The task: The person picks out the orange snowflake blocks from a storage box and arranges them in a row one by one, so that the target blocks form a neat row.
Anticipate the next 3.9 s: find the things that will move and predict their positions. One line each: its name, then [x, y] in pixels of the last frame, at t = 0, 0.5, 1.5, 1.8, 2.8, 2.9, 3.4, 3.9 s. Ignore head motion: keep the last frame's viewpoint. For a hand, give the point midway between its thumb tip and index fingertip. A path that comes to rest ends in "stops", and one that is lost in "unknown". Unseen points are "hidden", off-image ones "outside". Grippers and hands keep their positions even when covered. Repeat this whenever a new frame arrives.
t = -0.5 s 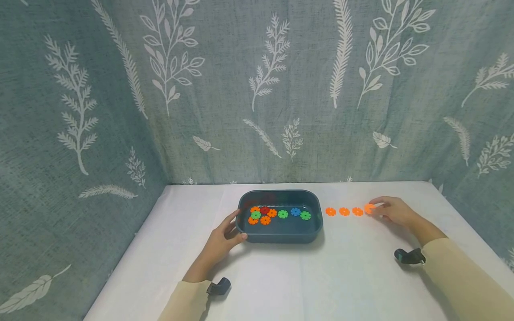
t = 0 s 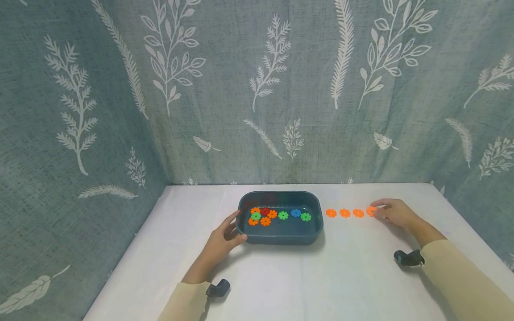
right hand: [364, 209] [362, 212] [360, 205] [344, 198] [292, 199] [288, 201] [273, 206] [268, 214]

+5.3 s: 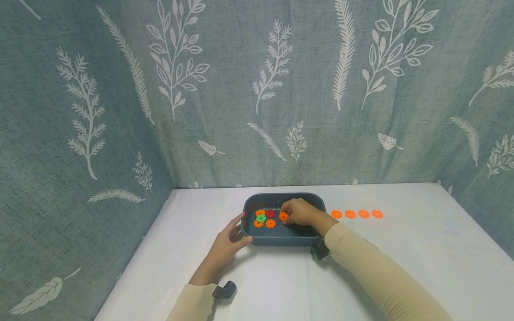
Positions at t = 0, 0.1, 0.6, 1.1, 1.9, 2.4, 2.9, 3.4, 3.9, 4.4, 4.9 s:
orange snowflake block: [284, 216] [283, 216] [283, 214] [296, 206] [326, 204] [343, 203] [359, 204] [374, 205] [387, 208] [391, 210] [392, 212]
right hand: [275, 219] [274, 219] [273, 214] [287, 206] [318, 204] [336, 204] [350, 203] [364, 205] [378, 207] [384, 211] [386, 213]

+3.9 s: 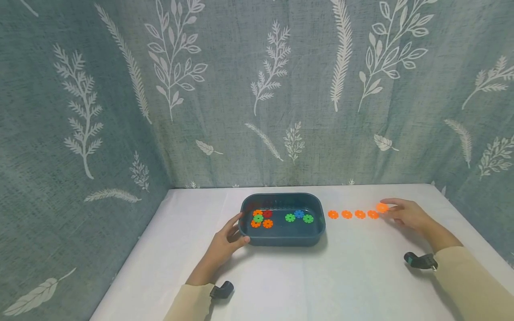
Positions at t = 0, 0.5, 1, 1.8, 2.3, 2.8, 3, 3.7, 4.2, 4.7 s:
right hand: [374, 207] [380, 211] [381, 213] [380, 215] [378, 208] [352, 194] [340, 192] [297, 196] [276, 210] [264, 222]

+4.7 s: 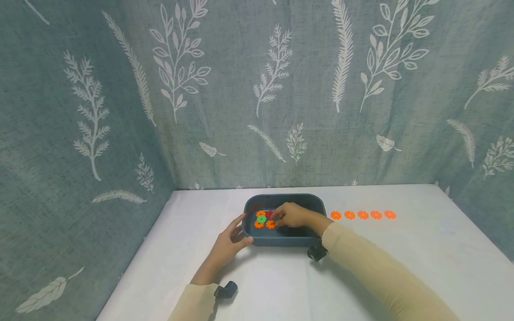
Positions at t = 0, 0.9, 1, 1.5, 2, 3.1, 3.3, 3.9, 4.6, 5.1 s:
orange snowflake block: [271, 225] [276, 227] [276, 227] [277, 226] [279, 223] [321, 205] [329, 204] [356, 202] [381, 204] [396, 209]
right hand: [267, 222] [270, 225] [270, 226] [272, 225] [275, 221] [315, 204] [324, 203] [350, 203] [375, 204] [391, 206]

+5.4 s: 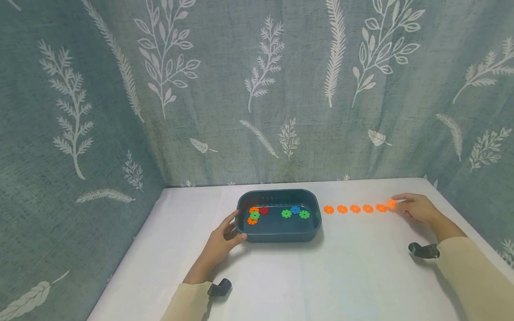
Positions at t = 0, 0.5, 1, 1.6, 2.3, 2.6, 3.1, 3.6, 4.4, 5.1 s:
right hand: [386, 201] [389, 204] [388, 208] [387, 203] [341, 188] [319, 185] [286, 188] [262, 199] [251, 218] [247, 221]

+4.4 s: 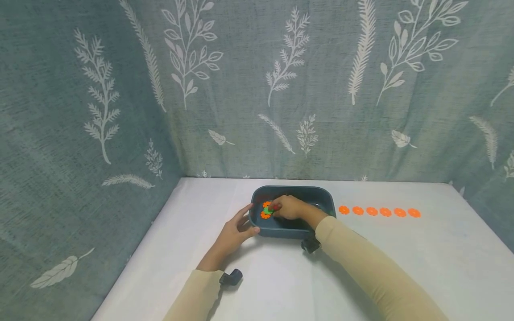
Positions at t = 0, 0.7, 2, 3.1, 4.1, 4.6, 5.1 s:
orange snowflake block: [265, 215] [265, 215] [272, 216] [308, 202] [344, 198] [364, 201] [382, 201]
green snowflake block: [268, 210] hidden hidden [281, 214] stops
right hand: [265, 213] [261, 215] [265, 214] [301, 200] [337, 197] [357, 199] [375, 200]

